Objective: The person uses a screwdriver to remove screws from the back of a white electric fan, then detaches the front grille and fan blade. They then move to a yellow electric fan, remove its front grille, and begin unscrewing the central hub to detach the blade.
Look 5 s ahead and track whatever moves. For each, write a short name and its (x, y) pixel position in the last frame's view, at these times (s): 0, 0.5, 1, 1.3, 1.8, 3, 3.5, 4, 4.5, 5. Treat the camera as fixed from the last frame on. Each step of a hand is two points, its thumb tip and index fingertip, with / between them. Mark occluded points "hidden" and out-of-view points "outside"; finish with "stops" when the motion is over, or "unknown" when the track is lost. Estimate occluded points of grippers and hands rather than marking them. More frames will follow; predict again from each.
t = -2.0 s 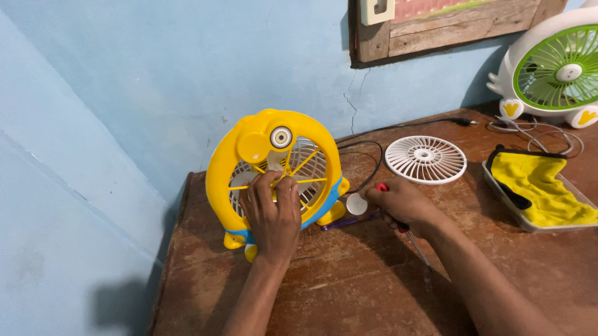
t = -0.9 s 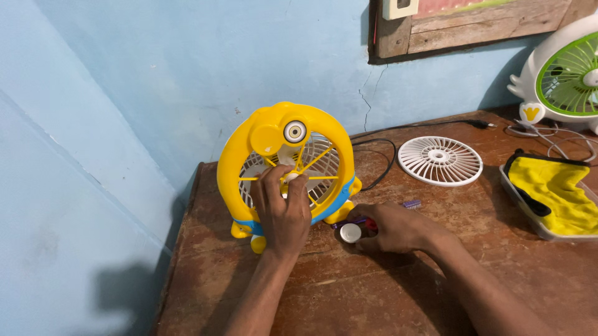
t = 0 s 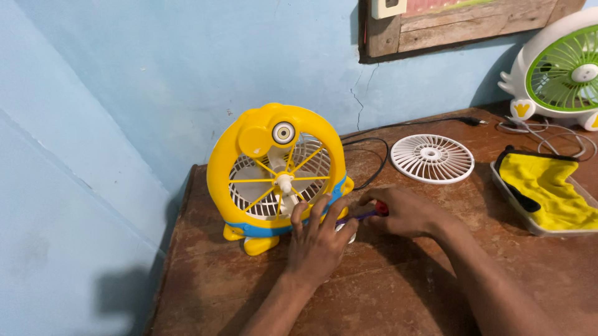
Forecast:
yellow cartoon electric fan: (278, 172) (278, 172) (278, 172) (269, 167) (269, 167) (268, 166) stops
red and black screwdriver: (386, 213) (395, 185) (368, 177) (323, 205) (316, 204) (313, 204) (315, 203) (312, 203) (310, 206) (307, 210)
left hand: (346, 229)/(351, 223) (281, 194)/(269, 179) (285, 193)/(270, 185) (273, 189)/(266, 181) (269, 189)/(265, 184) (268, 188)/(265, 183) (263, 188)/(264, 183) (268, 185)/(263, 178) stops
right hand: (369, 224)/(363, 203) (392, 167)/(386, 169) (384, 185)/(395, 170) (326, 230)/(338, 213) (318, 227)/(326, 212) (315, 228)/(325, 210) (329, 215)/(323, 193) (331, 219)/(308, 196) (327, 222)/(326, 186) (323, 229)/(324, 201)

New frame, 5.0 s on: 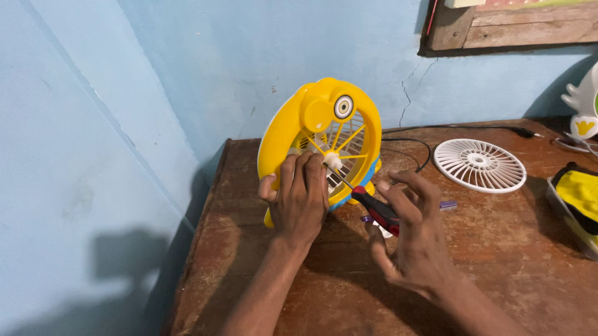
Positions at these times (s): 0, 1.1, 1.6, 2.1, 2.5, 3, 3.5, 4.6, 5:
red and black screwdriver: (365, 199) (370, 191) (366, 195) (365, 202) (369, 198) (369, 197) (371, 193) (338, 258) (338, 258)
left hand: (323, 166)/(318, 157) (322, 175)/(322, 145) (319, 178)/(319, 143) (321, 174)/(322, 145) (323, 174)/(325, 147) (320, 177)/(323, 147) (323, 172)/(324, 147) (341, 178)/(339, 156) (342, 175)/(333, 163)
right hand: (376, 221)/(391, 190) (375, 212)/(395, 174) (378, 219)/(389, 188) (371, 231)/(371, 201) (374, 218)/(393, 171) (381, 219)/(375, 183) (381, 214)/(402, 177) (390, 205)/(385, 182) (356, 273)/(344, 255)

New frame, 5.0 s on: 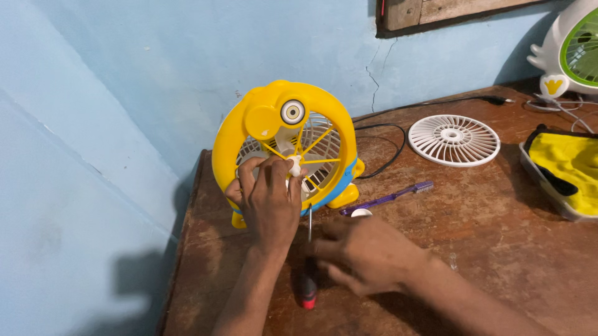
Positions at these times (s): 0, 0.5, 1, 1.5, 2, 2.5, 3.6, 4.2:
red and black screwdriver: (309, 264) (309, 264) (309, 264) (309, 264) (303, 270) (347, 202) (346, 193) (319, 200)
left hand: (305, 173)/(291, 163) (291, 174)/(288, 161) (292, 172)/(284, 163) (289, 175)/(283, 164) (288, 173)/(283, 164) (287, 171)/(280, 165) (286, 174)/(282, 164) (295, 178)/(280, 154)
right hand: (328, 271)/(315, 254) (328, 258)/(327, 243) (335, 237)/(324, 221) (329, 250)/(314, 226) (318, 281)/(303, 266) (357, 216)/(351, 192) (346, 210)/(374, 191) (328, 223)/(334, 210)

